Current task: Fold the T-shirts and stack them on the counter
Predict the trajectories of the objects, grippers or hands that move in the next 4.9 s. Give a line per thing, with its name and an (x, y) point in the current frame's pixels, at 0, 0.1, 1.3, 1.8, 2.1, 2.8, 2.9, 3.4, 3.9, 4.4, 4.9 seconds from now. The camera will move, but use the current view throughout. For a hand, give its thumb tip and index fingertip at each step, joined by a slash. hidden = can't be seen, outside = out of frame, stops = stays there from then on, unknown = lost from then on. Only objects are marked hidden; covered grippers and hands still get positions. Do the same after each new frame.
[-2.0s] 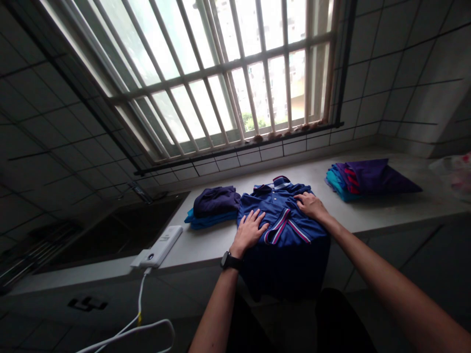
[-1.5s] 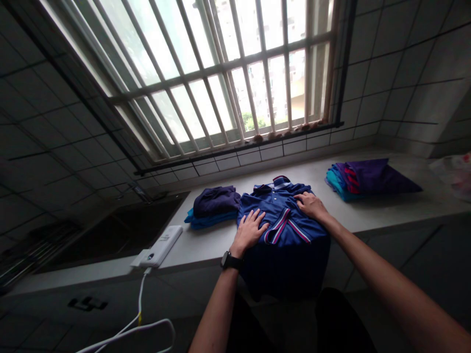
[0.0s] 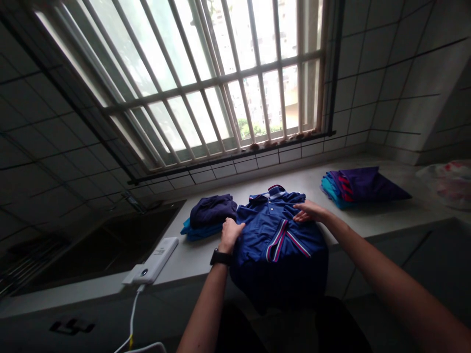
left hand: (244, 224)/(238, 224) (249, 222)/(245, 224) (250, 250)/(258, 250) (251, 212)/(255, 209) (238, 228)/(236, 231) (260, 237)/(260, 226) (259, 238)/(257, 226) (258, 230)/(256, 219) (257, 236)/(254, 224) (275, 250)/(261, 243) (247, 246)/(245, 235)
right hand: (293, 204)/(292, 210) (290, 208)/(288, 212) (315, 243)/(311, 243) (300, 204)/(296, 201) (326, 222)/(318, 215) (321, 234)/(320, 220) (323, 234)/(321, 221) (325, 215)/(321, 217) (327, 229)/(312, 219) (292, 199)/(286, 199) (289, 217)/(294, 206)

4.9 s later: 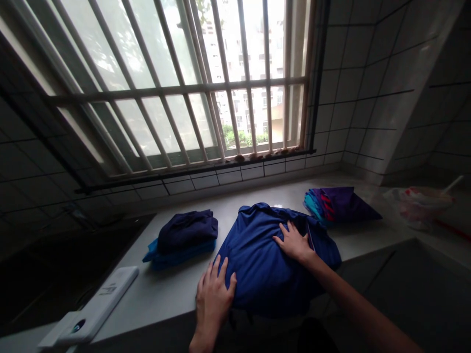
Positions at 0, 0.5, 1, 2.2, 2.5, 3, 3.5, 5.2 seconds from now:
blue polo shirt with striped trim: (266, 259) (268, 258) (269, 256) (265, 257) (261, 245) (259, 246) (262, 259) (191, 222)
left hand: (228, 273)/(226, 258) (230, 279)/(225, 265) (231, 277)/(223, 264) (199, 271)/(204, 256) (232, 232)/(229, 216) (256, 275)/(243, 259) (229, 296)/(246, 284) (181, 227)/(172, 219)
right hand: (274, 237)/(279, 225) (269, 235)/(271, 222) (283, 232)/(284, 222) (318, 250)/(297, 242) (294, 216)/(281, 203) (279, 233)/(271, 231) (288, 285)/(269, 272) (279, 237)/(277, 230)

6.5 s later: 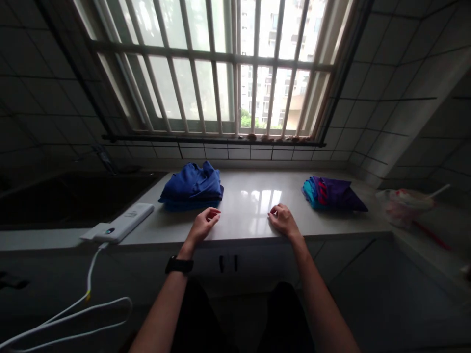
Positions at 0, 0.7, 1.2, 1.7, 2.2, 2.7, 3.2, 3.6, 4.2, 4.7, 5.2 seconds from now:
left hand: (222, 216)/(221, 215) (225, 217)/(224, 218) (226, 217)/(224, 219) (225, 217)/(224, 218) (225, 217)/(224, 218) (224, 218)/(222, 219) (223, 219)/(219, 219) (224, 219)/(219, 219) (222, 217)/(217, 219) (222, 219)/(217, 222) (221, 222)/(217, 225)

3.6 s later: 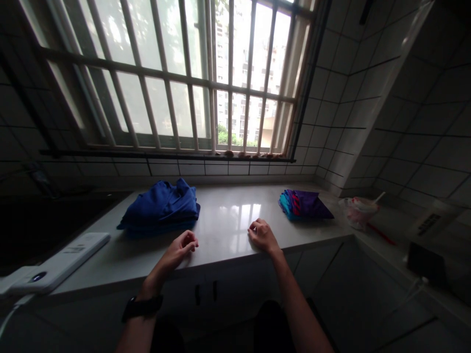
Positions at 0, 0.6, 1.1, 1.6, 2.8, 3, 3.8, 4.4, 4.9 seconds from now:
purple T-shirt with red pattern: (308, 205) (308, 205) (308, 205) (308, 205) (248, 187) (232, 224) (236, 231) (232, 249) (237, 271)
left hand: (200, 243)/(194, 244) (198, 240)/(192, 244) (198, 243)/(192, 247) (197, 246)/(192, 250) (197, 244)/(194, 248) (197, 246)/(194, 248) (197, 246)/(194, 249) (205, 248)/(200, 250) (225, 278)/(232, 266)
right hand: (249, 230)/(249, 233) (252, 232)/(249, 233) (255, 234)/(250, 232) (253, 233)/(249, 233) (263, 158)/(266, 167) (244, 194)/(251, 202) (248, 237)/(247, 227) (250, 236)/(252, 239) (243, 240)/(249, 244)

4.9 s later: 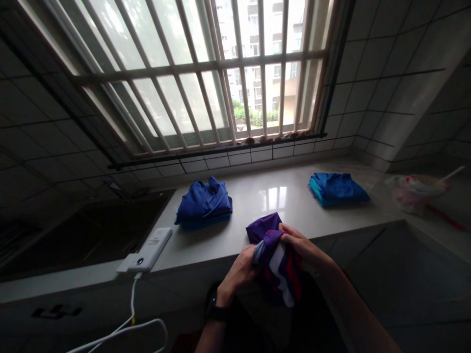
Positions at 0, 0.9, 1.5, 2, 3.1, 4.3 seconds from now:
purple T-shirt with red pattern: (275, 260) (267, 245) (268, 241) (272, 239) (274, 238) (269, 238)
left hand: (264, 263)/(269, 252) (245, 213)/(242, 216) (236, 218)/(234, 216) (238, 220)/(230, 220) (222, 223)/(222, 229) (250, 226)/(242, 216)
right hand: (278, 235)/(283, 237) (300, 193)/(309, 191) (303, 206)/(306, 212) (304, 192)/(307, 199) (308, 193)/(307, 200) (284, 213)/(285, 203)

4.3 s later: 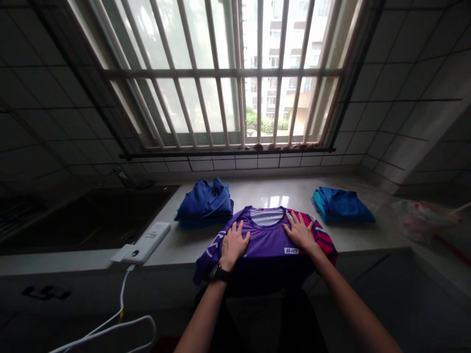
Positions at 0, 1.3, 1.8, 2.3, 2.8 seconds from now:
left hand: (248, 232)/(242, 221) (243, 230)/(241, 221) (210, 234)/(212, 236) (207, 221)/(207, 226) (229, 212)/(234, 203)

